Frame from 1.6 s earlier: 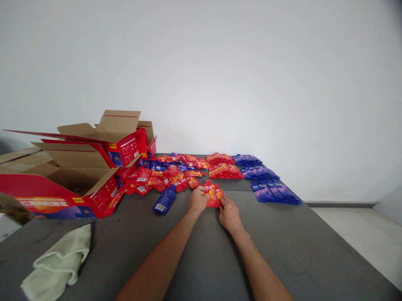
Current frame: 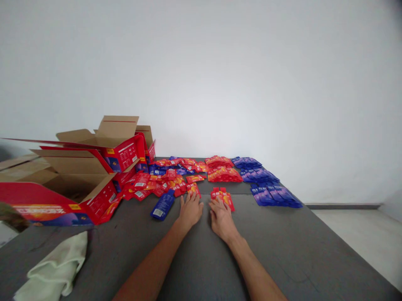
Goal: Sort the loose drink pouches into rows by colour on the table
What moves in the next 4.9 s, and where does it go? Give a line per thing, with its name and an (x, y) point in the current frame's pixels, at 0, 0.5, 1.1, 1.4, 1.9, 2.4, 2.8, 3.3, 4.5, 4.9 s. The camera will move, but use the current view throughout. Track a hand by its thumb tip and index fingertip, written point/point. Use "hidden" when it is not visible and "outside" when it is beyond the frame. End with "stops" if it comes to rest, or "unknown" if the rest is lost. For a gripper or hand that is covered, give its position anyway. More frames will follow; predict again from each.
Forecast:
red drink pouch: (193, 191) (189, 212) (193, 204) (194, 203) (195, 217) (196, 218) (202, 209) (211, 199) (216, 199) (216, 199)
red drink pouch: (195, 178) (195, 178) (195, 178) (195, 178) (195, 178) (195, 178) (195, 178) (195, 178) (204, 184) (195, 202)
left hand: (202, 204)/(200, 197) (189, 222)/(186, 213) (199, 218)/(196, 210) (196, 213)/(194, 210) (191, 208)/(188, 216) (193, 207)/(189, 214) (199, 214)/(194, 210) (208, 206)/(213, 203) (212, 195)/(209, 188) (204, 210)/(202, 210)
right hand: (214, 213)/(208, 205) (205, 217)/(199, 216) (197, 214)/(197, 221) (198, 215)/(199, 223) (202, 209)/(201, 216) (203, 208)/(203, 217) (215, 203)/(211, 205) (224, 211)/(221, 202) (224, 214)/(216, 197) (219, 213)/(211, 202)

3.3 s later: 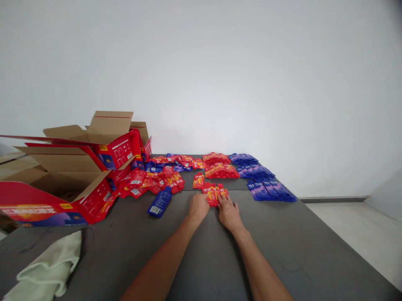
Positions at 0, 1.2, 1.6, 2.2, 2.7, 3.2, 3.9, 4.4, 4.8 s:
red drink pouch: (199, 181) (201, 180) (193, 198) (189, 218) (192, 234) (191, 236) (198, 213) (209, 196) (208, 195)
left hand: (206, 202)/(210, 199) (209, 191)/(207, 184) (202, 206)/(200, 206) (191, 217)/(191, 212) (195, 210)/(194, 216) (192, 210)/(190, 216) (195, 219)/(192, 211) (207, 198)/(208, 196) (214, 208)/(215, 197)
right hand: (221, 206)/(218, 197) (221, 210)/(214, 193) (217, 209)/(209, 198) (202, 206)/(200, 208) (197, 208)/(197, 215) (194, 211)/(193, 217) (210, 201)/(207, 201) (220, 206)/(222, 196) (221, 206)/(222, 196)

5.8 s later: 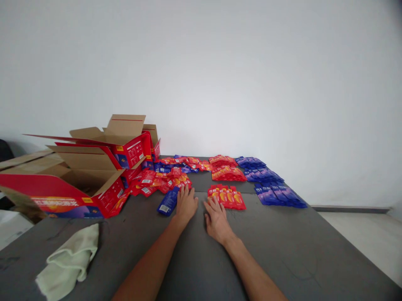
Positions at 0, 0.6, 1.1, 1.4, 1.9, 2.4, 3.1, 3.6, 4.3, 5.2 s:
red drink pouch: (185, 186) (185, 201) (193, 204) (194, 213) (196, 212) (198, 218) (193, 219) (189, 221) (202, 206) (208, 196)
blue drink pouch: (168, 202) (165, 212) (163, 215) (163, 222) stops
left hand: (196, 198)/(193, 189) (195, 212)/(195, 207) (191, 214)/(190, 204) (191, 221)/(196, 202) (190, 208)/(190, 209) (192, 203)/(190, 202) (189, 201)/(189, 205) (187, 202)/(185, 204) (199, 216)/(195, 202) (214, 208)/(215, 198)
right hand: (209, 217)/(204, 204) (207, 218)/(201, 207) (206, 222)/(198, 207) (201, 220)/(198, 204) (205, 213)/(204, 215) (201, 212)/(206, 220) (195, 225)/(199, 231) (191, 229)/(195, 235) (203, 211)/(204, 219) (221, 208)/(221, 198)

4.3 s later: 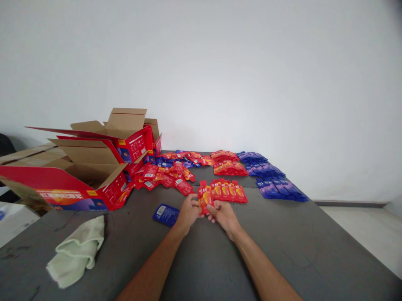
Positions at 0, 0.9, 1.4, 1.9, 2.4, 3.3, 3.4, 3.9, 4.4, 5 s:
red drink pouch: (205, 199) (211, 189) (212, 189) (211, 190) (211, 190) (211, 190) (211, 190) hidden hidden hidden
red drink pouch: (183, 187) (183, 187) (183, 187) (184, 189) (192, 199) (203, 202) (202, 203) (202, 196) (205, 196) (218, 188)
left hand: (203, 208)/(199, 196) (217, 201)/(217, 191) (221, 200)/(221, 192) (203, 202)/(197, 194) (196, 209)/(196, 200) (191, 198)/(192, 198) (191, 196)/(191, 197) (204, 203)/(204, 200) (205, 200)/(205, 199) (219, 192)/(221, 188)
right hand: (207, 204)/(207, 211) (224, 201)/(224, 192) (228, 201)/(228, 190) (212, 208)/(207, 197) (210, 211)/(203, 201) (213, 203)/(211, 204) (212, 204)/(211, 206) (206, 208)/(208, 206) (209, 207)/(213, 192) (220, 199)/(225, 189)

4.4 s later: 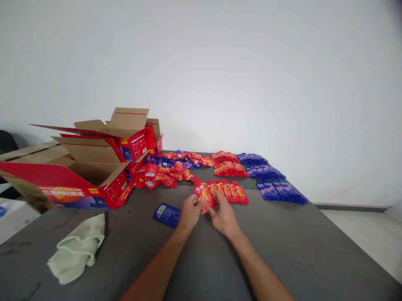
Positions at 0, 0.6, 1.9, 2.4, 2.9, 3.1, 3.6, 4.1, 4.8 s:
red drink pouch: (205, 196) (218, 188) (211, 191) stops
red drink pouch: hidden hidden hidden hidden (183, 171) (184, 173) (187, 190) (193, 204) (198, 200)
red drink pouch: hidden hidden hidden (176, 167) (177, 165) (178, 168) (178, 185) (177, 190) (175, 197)
bunch of red drink pouches: (173, 174) (173, 174) (173, 174) (173, 174) (167, 173) (166, 174) (162, 183) stops
left hand: (206, 200)/(205, 199) (219, 192)/(221, 189) (214, 198)/(215, 190) (182, 189)/(182, 178) (180, 179)/(181, 170) (180, 181)/(181, 175) (179, 202)/(181, 195) unknown
right hand: (209, 207)/(213, 192) (220, 200)/(226, 189) (221, 197)/(222, 189) (188, 188)/(187, 177) (180, 184)/(181, 171) (180, 186)/(180, 176) (182, 206)/(180, 196) (196, 219)/(190, 208) (206, 200)/(205, 189)

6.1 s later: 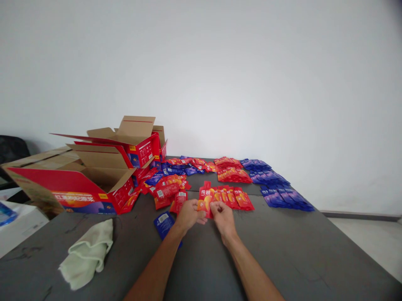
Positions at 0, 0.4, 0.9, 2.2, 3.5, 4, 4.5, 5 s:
red drink pouch: (205, 201) (210, 210) (215, 193) (218, 196) (216, 195) (216, 195) hidden hidden
red drink pouch: (179, 202) (179, 202) (179, 202) (179, 202) (205, 207) (208, 207) (209, 204) (216, 197)
left hand: (210, 212)/(205, 208) (211, 223)/(209, 216) (219, 203)/(212, 196) (231, 208)/(224, 195) (204, 211)/(207, 198) (199, 196)/(197, 204) (216, 213)/(214, 210) (217, 209)/(211, 198)
right hand: (212, 202)/(211, 207) (220, 199)/(218, 208) (219, 207)/(220, 196) (241, 207)/(237, 195) (216, 207)/(210, 204) (215, 206)/(214, 210) (215, 205)/(214, 209) (223, 202)/(223, 203)

